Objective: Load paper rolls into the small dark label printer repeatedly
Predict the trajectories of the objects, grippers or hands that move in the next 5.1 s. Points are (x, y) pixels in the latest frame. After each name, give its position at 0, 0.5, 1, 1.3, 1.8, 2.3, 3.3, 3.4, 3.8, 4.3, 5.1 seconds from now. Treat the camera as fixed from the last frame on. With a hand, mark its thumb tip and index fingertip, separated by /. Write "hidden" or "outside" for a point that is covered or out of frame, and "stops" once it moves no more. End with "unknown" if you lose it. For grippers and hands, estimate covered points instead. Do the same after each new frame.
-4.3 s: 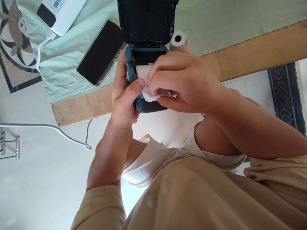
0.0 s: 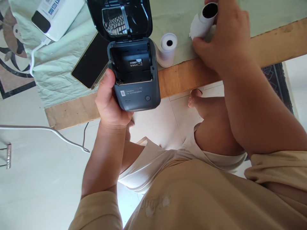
small dark label printer: (133, 69) (135, 68) (132, 69) (133, 68) (133, 68) (137, 71) (137, 68) (134, 65) (139, 67) (139, 68) (137, 75)
white paper roll with narrow core: (167, 50) (164, 48) (172, 45) (177, 40) (172, 43) (192, 8) (139, 75) (136, 78) (141, 81) (141, 83) hidden
white paper roll with wide black core: (204, 21) (208, 15) stops
left hand: (104, 64)/(130, 59) (104, 65)/(128, 57) (104, 66)/(130, 64) (106, 67)/(129, 65) (107, 65)/(130, 65) (112, 65)/(135, 65) (113, 69)/(134, 66) (116, 74)/(132, 69) (136, 89)/(126, 54) (138, 96)/(124, 51) (127, 86)/(131, 65)
right hand: (200, 42)/(208, 0) (169, 65)/(150, 33) (171, 45)/(169, 35) (173, 36)/(172, 33) (165, 44)/(168, 42) (179, 35)/outside (152, 80)/(154, 85) (148, 92)/(152, 93) (169, 36)/(162, 8) unknown

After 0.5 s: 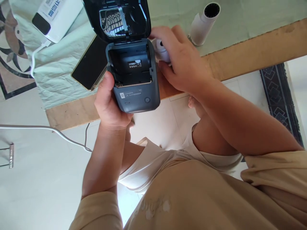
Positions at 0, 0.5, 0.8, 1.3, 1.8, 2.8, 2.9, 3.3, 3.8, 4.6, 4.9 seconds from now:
small dark label printer: (132, 70) (129, 71) (131, 71) (131, 71) (134, 73) (135, 70) (131, 68) (136, 70) (136, 70) (135, 77) (136, 77)
white paper roll with narrow core: (162, 50) (169, 48) (174, 42) (169, 45) (186, 13) (135, 78) (133, 81) (138, 84) (138, 86) hidden hidden
left hand: (101, 67)/(125, 60) (101, 70)/(128, 66) (103, 70)/(127, 67) (105, 68)/(128, 67) (109, 67)/(132, 67) (110, 72)/(132, 68) (113, 76)/(129, 71) (133, 92)/(123, 56) (135, 98)/(121, 54) (124, 89)/(128, 67) (125, 85)/(128, 66)
right hand: (167, 67)/(147, 34) (169, 47)/(166, 37) (170, 37)/(170, 34) (162, 46)/(165, 43) (175, 38)/outside (149, 82)/(151, 87) (146, 94)/(149, 95) (165, 39)/(158, 11) unknown

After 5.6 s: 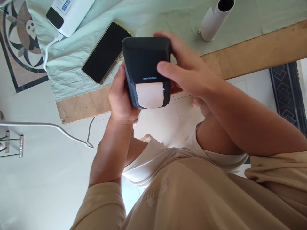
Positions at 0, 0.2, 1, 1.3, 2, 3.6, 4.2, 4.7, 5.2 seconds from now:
small dark label printer: (147, 70) (147, 70) (159, 69) (161, 68) (134, 64) (146, 67) (148, 70) (147, 64) (151, 67)
white paper roll with narrow core: hidden hidden (161, 80) (163, 76) (193, 22) hidden hidden (182, 42) (182, 42)
white paper roll with wide black core: (217, 19) (217, 19) (217, 19) (217, 19) (217, 19) (166, 32) (153, 57) (147, 77) (154, 82)
left hand: (121, 59)/(143, 60) (121, 60)/(143, 61) (142, 69)/(157, 66) (145, 70)/(155, 66) (106, 63)/(124, 60) (122, 65)/(136, 54) (127, 67)/(138, 58) (138, 73)/(141, 64) (148, 83)/(142, 56)

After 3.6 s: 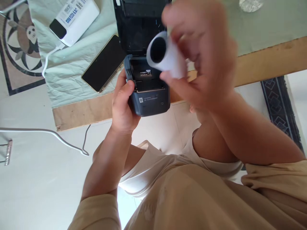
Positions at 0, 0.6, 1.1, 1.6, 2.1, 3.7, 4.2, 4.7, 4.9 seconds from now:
small dark label printer: (147, 80) (149, 83) (148, 78) (151, 81) (151, 85) (154, 82) (148, 88) (148, 81) (150, 82)
white paper roll with wide black core: (166, 55) (154, 72) (147, 91) (154, 96) hidden (156, 90) (160, 72) (208, 41) (217, 35)
left hand: (124, 78)/(138, 68) (128, 81)/(139, 72) (139, 86)/(142, 77) (148, 96)/(143, 70) (143, 95)/(142, 71) (138, 84)/(148, 74) (129, 79)/(141, 75) (129, 77)/(141, 76) (130, 78)/(144, 72)
right hand: (169, 73)/(163, 45) (161, 76)/(156, 77) (147, 101)/(154, 105) (176, 46)/(166, 42) (160, 92)/(152, 67) (159, 77)/(160, 73) (160, 91)/(159, 68) unknown

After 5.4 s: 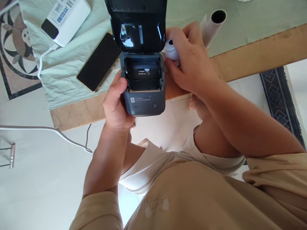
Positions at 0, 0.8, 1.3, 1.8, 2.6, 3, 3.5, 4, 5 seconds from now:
white paper roll with narrow core: (171, 50) (176, 45) (178, 52) (194, 35) (147, 65) (143, 72) (141, 83) (146, 87) hidden
left hand: (121, 74)/(135, 67) (118, 75)/(133, 69) (119, 76)/(133, 70) (117, 77)/(133, 69) (126, 75)/(138, 66) (126, 75)/(136, 70) (126, 76)/(133, 70) (145, 93)/(135, 64) (141, 97)/(133, 66)
right hand: (169, 63)/(160, 41) (183, 39)/(180, 35) (176, 46)/(173, 40) (186, 36)/(187, 12) (150, 66)/(145, 65) (155, 68)/(150, 71) (148, 90)/(143, 97) unknown

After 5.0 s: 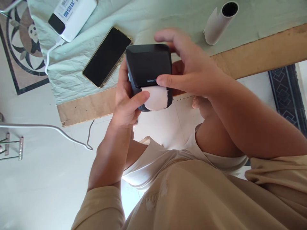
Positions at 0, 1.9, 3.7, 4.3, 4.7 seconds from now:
small dark label printer: (149, 74) (149, 76) (145, 71) (134, 66) (137, 67)
white paper roll with narrow core: hidden hidden (184, 32) (178, 48) (181, 52)
left hand: (147, 93)/(140, 61) (124, 65)/(141, 67) (122, 65)/(139, 66) (117, 65)/(128, 67) (120, 66)/(131, 62)

